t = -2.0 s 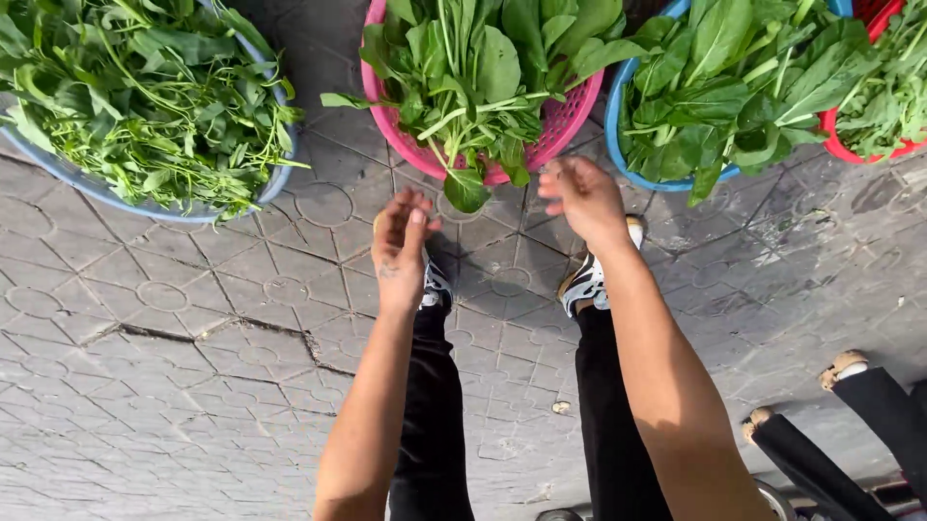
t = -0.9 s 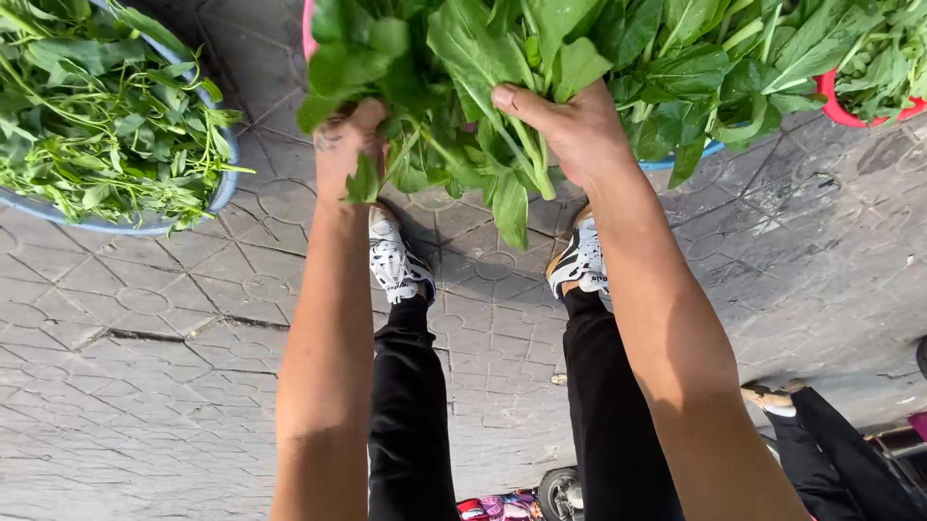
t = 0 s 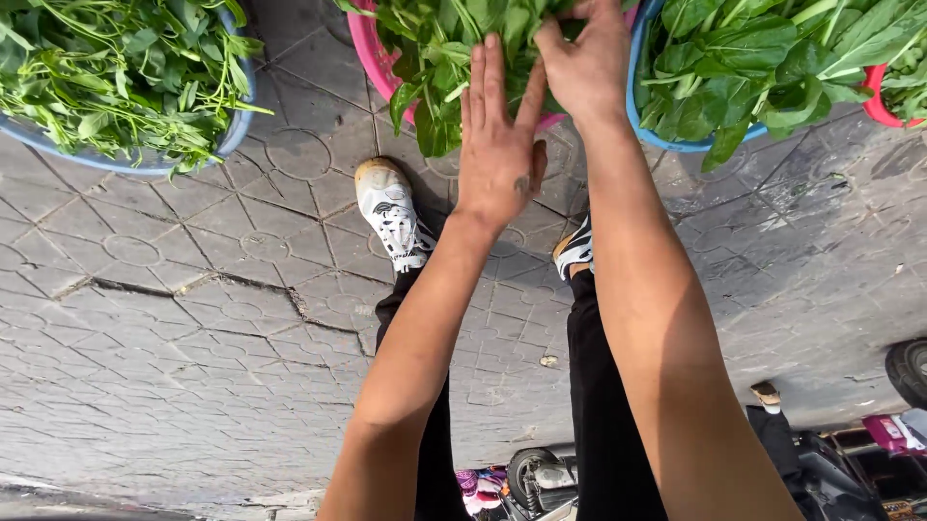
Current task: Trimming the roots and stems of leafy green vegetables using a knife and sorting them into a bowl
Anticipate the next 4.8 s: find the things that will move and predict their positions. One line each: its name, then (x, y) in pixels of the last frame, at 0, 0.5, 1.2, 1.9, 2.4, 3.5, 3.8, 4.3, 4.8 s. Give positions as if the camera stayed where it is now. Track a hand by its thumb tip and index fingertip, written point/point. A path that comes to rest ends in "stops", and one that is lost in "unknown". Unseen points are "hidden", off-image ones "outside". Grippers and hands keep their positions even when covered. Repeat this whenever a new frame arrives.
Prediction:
pink plastic basket: (485, 32) (485, 32) (439, 13) outside outside hidden hidden outside outside
bunch of broad-leaf bok choy: (471, 51) outside (443, 16) outside outside hidden hidden outside outside
blue basket of water spinach: hidden hidden outside outside outside (493, 24) (493, 18) outside outside
blue basket of water spinach: (119, 65) (119, 65) (119, 65) (119, 65) (119, 65) (134, 93) (200, 87) (129, 57) (129, 57)
left hand: (523, 148)/(539, 67) (510, 55)/outside (406, 145)/(403, 121) (441, 169)/(422, 137) outside (225, 144)/(217, 156) (301, 114)/(284, 146) (326, 125)/(257, 102) (181, 112)/(60, 36)
right hand: (539, 16)/(564, 8) (613, 112)/(620, 77) outside outside outside (562, 98)/(567, 107) (590, 78)/(590, 72) (490, 113)/outside (500, 33)/outside

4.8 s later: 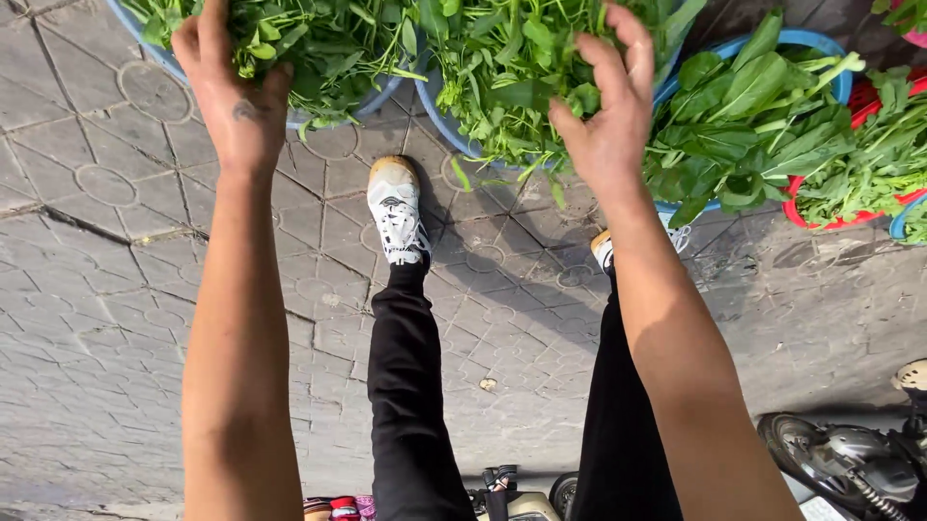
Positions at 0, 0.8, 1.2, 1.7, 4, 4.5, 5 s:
left hand: (280, 79)/outside (514, 66)/(514, 9) (470, 84)/(454, 22) (485, 162)/(460, 129) (764, 509)/(746, 474) outside unknown
right hand: (558, 98)/(573, 42) (554, 88)/(584, 30) (577, 136)/(601, 114) (502, 116)/(502, 114) unknown

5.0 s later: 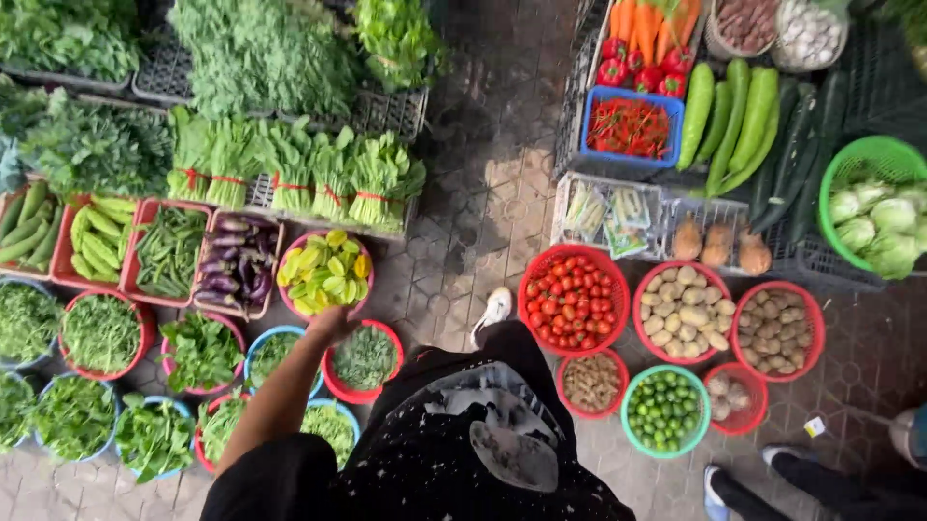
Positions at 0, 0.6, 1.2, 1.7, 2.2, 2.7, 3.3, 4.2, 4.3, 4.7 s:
right hand: (574, 457)/(578, 450) (655, 39)/(647, 42) (649, 26)/(650, 26) outside outside outside outside outside outside outside

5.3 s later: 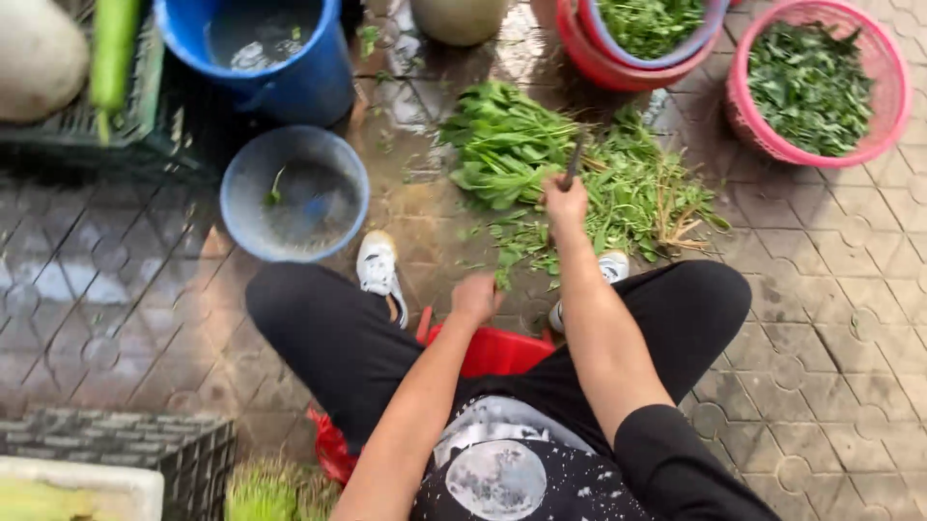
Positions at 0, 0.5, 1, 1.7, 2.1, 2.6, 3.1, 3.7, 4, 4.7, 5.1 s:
knife with a brown handle: (571, 171) (555, 129) (569, 188) (512, 239) (604, 215) (569, 237) (541, 255) (504, 232) (524, 198) (526, 235) (529, 231)
handful of leafy green stalks: hidden (474, 201) (455, 202) (417, 197) (427, 206) (378, 138) (348, 141) (361, 101) (403, 171) (431, 176) (435, 157)
left hand: (500, 299)/(490, 293) (423, 211)/(425, 198) (489, 187)/(491, 183) (481, 192)/(474, 189) (487, 194)/(489, 191) (383, 110)/(392, 97) (358, 97)/(366, 81) (383, 95)/(382, 91) (464, 158)/(466, 152) (479, 184)/(487, 177) (490, 181)/(489, 183)
right hand: (541, 184)/(548, 183) (527, 152)/(527, 143) (581, 157)/(566, 152) (513, 192)/(508, 188) (648, 188)/(621, 189) (497, 231)/(496, 227) (550, 225)/(550, 219) (492, 206)/(494, 210) (511, 169)/(516, 174) (537, 190)/(522, 184) (550, 175)/(543, 170)

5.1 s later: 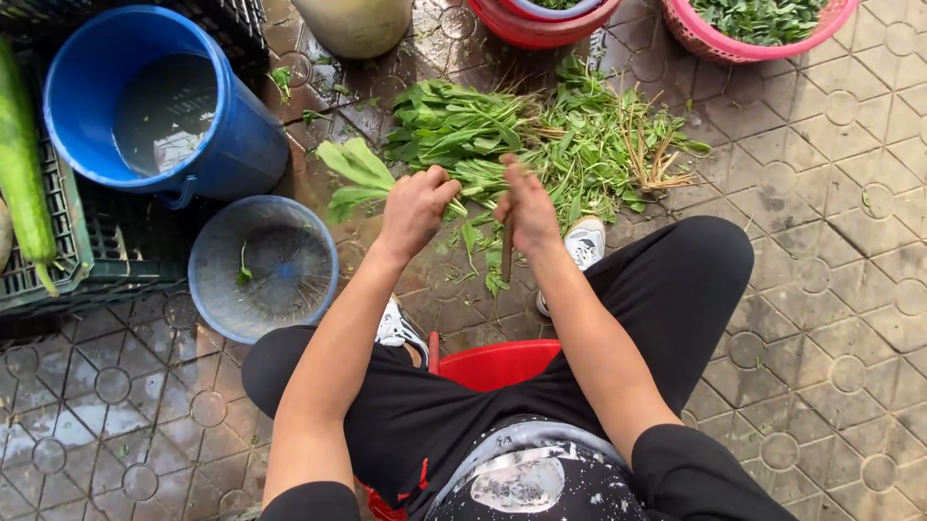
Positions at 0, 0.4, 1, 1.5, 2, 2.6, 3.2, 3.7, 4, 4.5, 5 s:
knife with a brown handle: (508, 229) (480, 185) (486, 209) (490, 229) (442, 199) (542, 221) (536, 206) (545, 207) (535, 242) (526, 265) (512, 272)
handful of leafy green stalks: (388, 185) (429, 210) (439, 241) (445, 243) (439, 220) (289, 148) (337, 226) (407, 240) (432, 253) (411, 244) (459, 258)
left hand: (452, 191)/(452, 193) (463, 193)/(463, 184) (462, 191)/(466, 190) (427, 161)/(431, 150) (407, 164)/(422, 160) (227, 121)/(242, 120) (357, 179)/(340, 171) (472, 222)/(468, 211) (470, 216)/(470, 212) (475, 236)/(473, 233) (473, 216)/(470, 208)
right hand: (511, 166)/(503, 161) (461, 182)/(465, 166) (496, 155)/(489, 149) (462, 192)/(468, 189) (429, 201)/(428, 189) (527, 223)/(535, 228) (520, 193)/(522, 195) (513, 182)/(517, 182) (533, 195)/(506, 205) (499, 224)/(495, 212) (475, 234)/(485, 210)

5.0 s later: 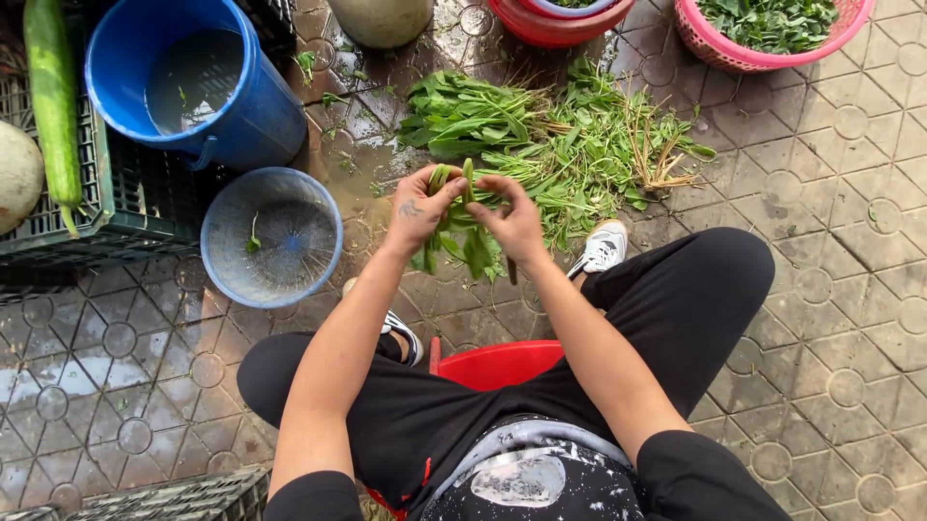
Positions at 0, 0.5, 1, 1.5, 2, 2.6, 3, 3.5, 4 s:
knife with a brown handle: (507, 243) (478, 202) (468, 199) (545, 256) (536, 203) (551, 264) (527, 204) (536, 186) (510, 253)
handful of leafy green stalks: (455, 224) (446, 218) (442, 203) (314, 141) (310, 140) (286, 152) (277, 144) (399, 202) (405, 217)
left hand: (470, 181)/(468, 174) (448, 178)/(457, 168) (441, 165)/(452, 160) (258, 128)/(264, 122) (251, 113)/(264, 112) (263, 127)/(277, 133) (267, 121)/(279, 127) (478, 198)/(469, 197) (470, 215)/(462, 212)
right hand: (472, 202)/(483, 180) (458, 199)/(457, 192) (455, 206)/(458, 191) (547, 217)/(550, 220) (528, 162)/(538, 171) (544, 229)/(544, 230) (537, 213)/(535, 208) (504, 191)/(507, 191) (493, 204)/(489, 201)

